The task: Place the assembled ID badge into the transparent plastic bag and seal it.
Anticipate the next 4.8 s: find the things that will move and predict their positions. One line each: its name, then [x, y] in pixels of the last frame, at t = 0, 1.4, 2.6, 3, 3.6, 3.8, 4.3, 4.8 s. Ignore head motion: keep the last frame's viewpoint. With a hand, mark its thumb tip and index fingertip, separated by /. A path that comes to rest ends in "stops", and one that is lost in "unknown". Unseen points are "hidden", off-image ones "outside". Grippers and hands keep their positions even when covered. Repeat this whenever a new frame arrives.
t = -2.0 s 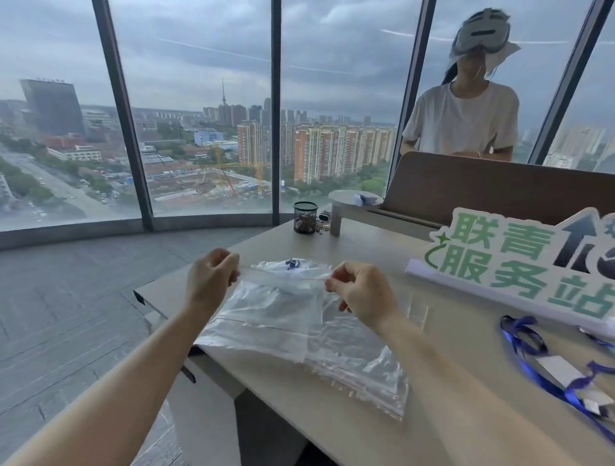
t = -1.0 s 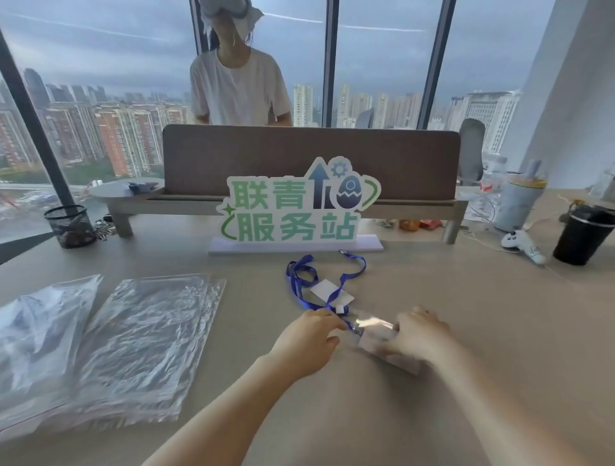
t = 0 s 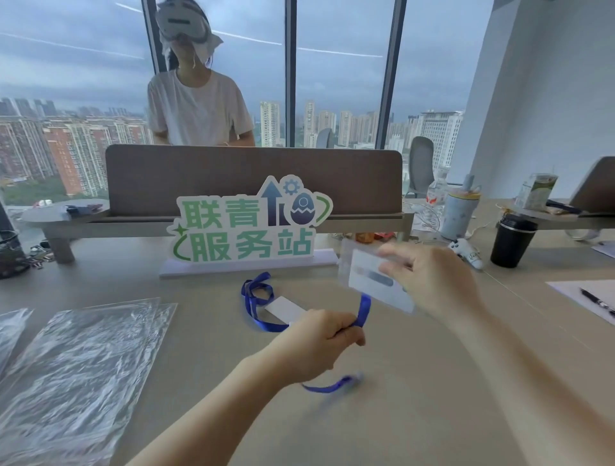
dark card badge with blue lanyard: [377, 281] [276, 330] [192, 367] [188, 377] [224, 371] [205, 383] [172, 436] [174, 405]
clear zip bag with red seal: [82, 380] [82, 380] [82, 380] [83, 372] [120, 376] [122, 377] [114, 378] [99, 387]
left hand: [356, 324]/[361, 342] [265, 321]/[277, 338] [30, 457]/[68, 410] [40, 432]/[34, 443] [137, 422]/[139, 410] [122, 414]/[131, 413] [137, 383]/[152, 374] [160, 392]/[182, 379]
right hand: [382, 264]/[376, 252] [310, 302]/[300, 298] [221, 326]/[218, 331] [219, 338]/[213, 342] [248, 332]/[240, 338] [229, 338]/[228, 341] [200, 388]/[195, 392] [205, 367]/[201, 378]

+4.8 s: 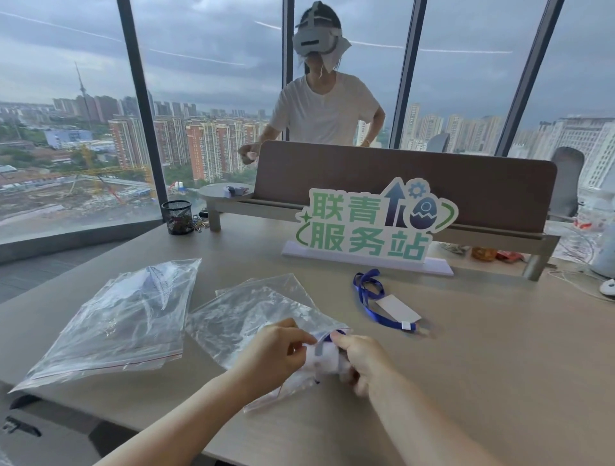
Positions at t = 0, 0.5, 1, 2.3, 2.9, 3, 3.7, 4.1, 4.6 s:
dark card badge with blue lanyard: [325, 357] [297, 350] [300, 308] [355, 384] [355, 393] [344, 391] [313, 371] [212, 286] [151, 280]
clear zip bag with red seal: [255, 329] [267, 325] [301, 290] [379, 316] [359, 308] [352, 304] [314, 294] [230, 239] [175, 270]
left hand: [301, 346]/[318, 341] [290, 368]/[310, 347] [256, 270]/[257, 267] [381, 211]/[385, 217] [342, 201]/[344, 208] [329, 194]/[329, 205] [238, 194]/[241, 201] [136, 159]/[137, 161] [50, 247]/[53, 247]
right hand: [331, 338]/[328, 346] [341, 333]/[344, 328] [369, 256]/[363, 254] [387, 214]/[396, 224] [405, 223]/[411, 237] [411, 225]/[417, 239] [402, 213]/[404, 227] [260, 151]/[259, 163] [193, 214]/[189, 224]

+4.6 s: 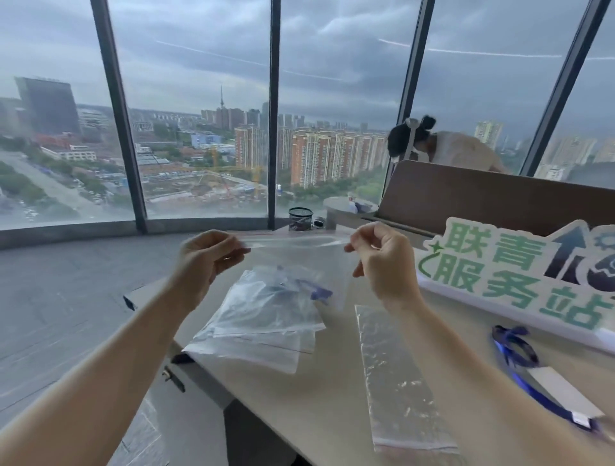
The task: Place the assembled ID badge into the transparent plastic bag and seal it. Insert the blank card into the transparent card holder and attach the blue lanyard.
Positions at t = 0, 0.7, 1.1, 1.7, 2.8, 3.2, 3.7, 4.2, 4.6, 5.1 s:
dark card badge with blue lanyard: [307, 290] [317, 209] [279, 280] hidden hidden hidden hidden hidden hidden hidden
clear zip bag with red seal: [291, 272] [307, 173] [269, 285] [279, 307] stops
blank card badge with blue lanyard: [557, 389] [557, 389] [557, 389] [557, 389] outside outside outside outside outside outside
left hand: [235, 243]/[240, 244] [243, 141]/[244, 142] [221, 250]/[223, 251] [338, 315]/[320, 326] [611, 360]/[576, 343] outside outside outside outside outside
right hand: [355, 234]/[350, 243] [355, 130]/[350, 136] [324, 255]/[319, 261] [444, 338]/[443, 351] outside outside outside outside outside outside

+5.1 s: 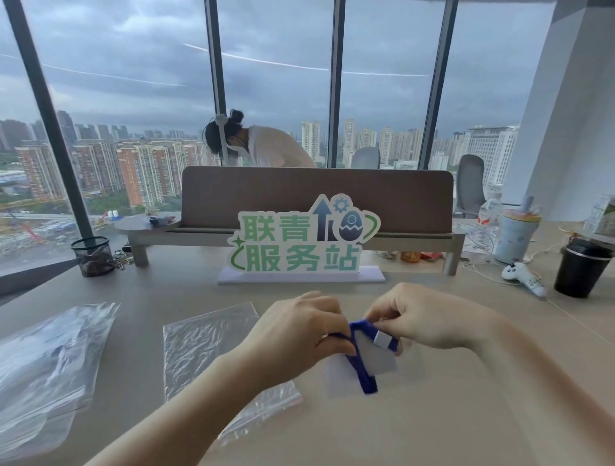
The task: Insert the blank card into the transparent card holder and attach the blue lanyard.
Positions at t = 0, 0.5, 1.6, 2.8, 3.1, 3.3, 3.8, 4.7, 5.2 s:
blank card badge with blue lanyard: [367, 357] [327, 315] [306, 393] [273, 375] [272, 364] [278, 351] [316, 387] [253, 410] [229, 407]
clear zip bag with red seal: [221, 363] [221, 363] [224, 361] [244, 356] [261, 341] [282, 313] [310, 313] [278, 323] [256, 322]
left hand: [356, 342]/[350, 341] [315, 298]/[304, 306] [236, 390]/[255, 385] [269, 384]/[286, 374] [228, 372]/[245, 339] [213, 281]/[223, 272] [230, 232]/[234, 231] [266, 227]/[268, 225] [249, 216]/[253, 220]
right hand: [374, 325]/[368, 344] [370, 275]/[358, 289] [313, 383]/[311, 394] [319, 351]/[325, 347] [327, 329]/[323, 330] [337, 247]/[334, 248] [369, 210]/[365, 209] [262, 227]/[276, 238] [271, 221]/[275, 234]

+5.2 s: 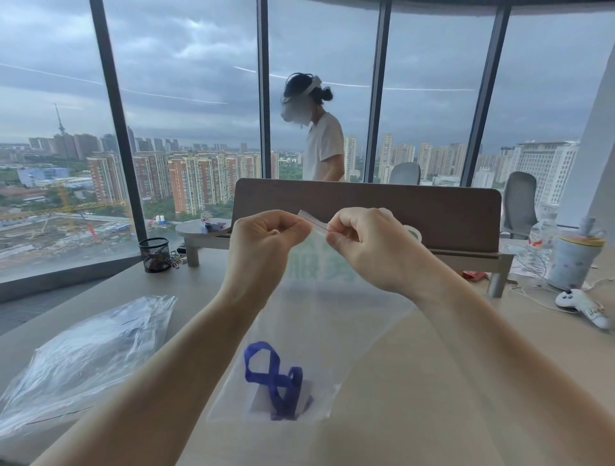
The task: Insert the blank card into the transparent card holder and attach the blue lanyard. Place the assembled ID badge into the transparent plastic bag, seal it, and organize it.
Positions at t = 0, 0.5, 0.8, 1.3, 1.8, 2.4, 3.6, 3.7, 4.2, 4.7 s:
blank card badge with blue lanyard: [281, 394] [251, 374] [248, 373] [210, 392] [185, 263] [86, 317] hidden hidden hidden hidden
clear zip bag with red seal: [303, 322] [272, 307] [259, 301] [220, 321] [172, 218] [87, 353] [224, 282] [255, 263] [407, 138] outside
stack of clear zip bags: [82, 367] [82, 367] [82, 367] [82, 367] [82, 367] [82, 367] [219, 269] [262, 234] [416, 75] outside
left hand: [308, 225]/[313, 228] [239, 213]/[238, 214] [198, 208]/[198, 208] [201, 225]/[204, 227] [99, 169]/[102, 167] [40, 360]/[29, 396] [200, 265]/[202, 268] [232, 244]/[234, 245] [386, 118]/[389, 119] outside
right hand: [328, 230]/[330, 241] [357, 257]/[360, 270] [387, 241]/[386, 252] [308, 275]/[310, 288] [204, 168]/[198, 173] [129, 341]/[143, 362] [244, 256]/[241, 270] [277, 239]/[275, 253] [439, 127]/[440, 128] outside

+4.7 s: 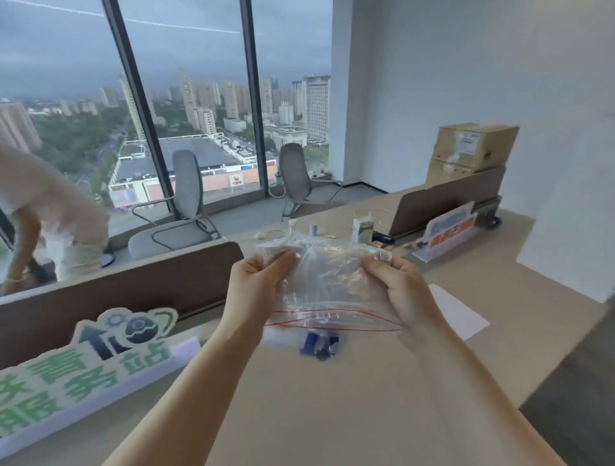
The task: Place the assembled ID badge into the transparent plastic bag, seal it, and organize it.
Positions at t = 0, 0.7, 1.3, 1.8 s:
clear zip bag with red seal: [327, 288] [507, 255] [462, 252] [455, 310]
stack of clear zip bags: [327, 295] [527, 247] [483, 240] [464, 306]
left hand: [296, 253]/[300, 260] [482, 227]/[482, 240] [448, 242]/[449, 249] [456, 321]/[454, 332]
right hand: [361, 259]/[350, 267] [531, 234]/[521, 239] [470, 240]/[470, 243] [476, 317]/[488, 313]

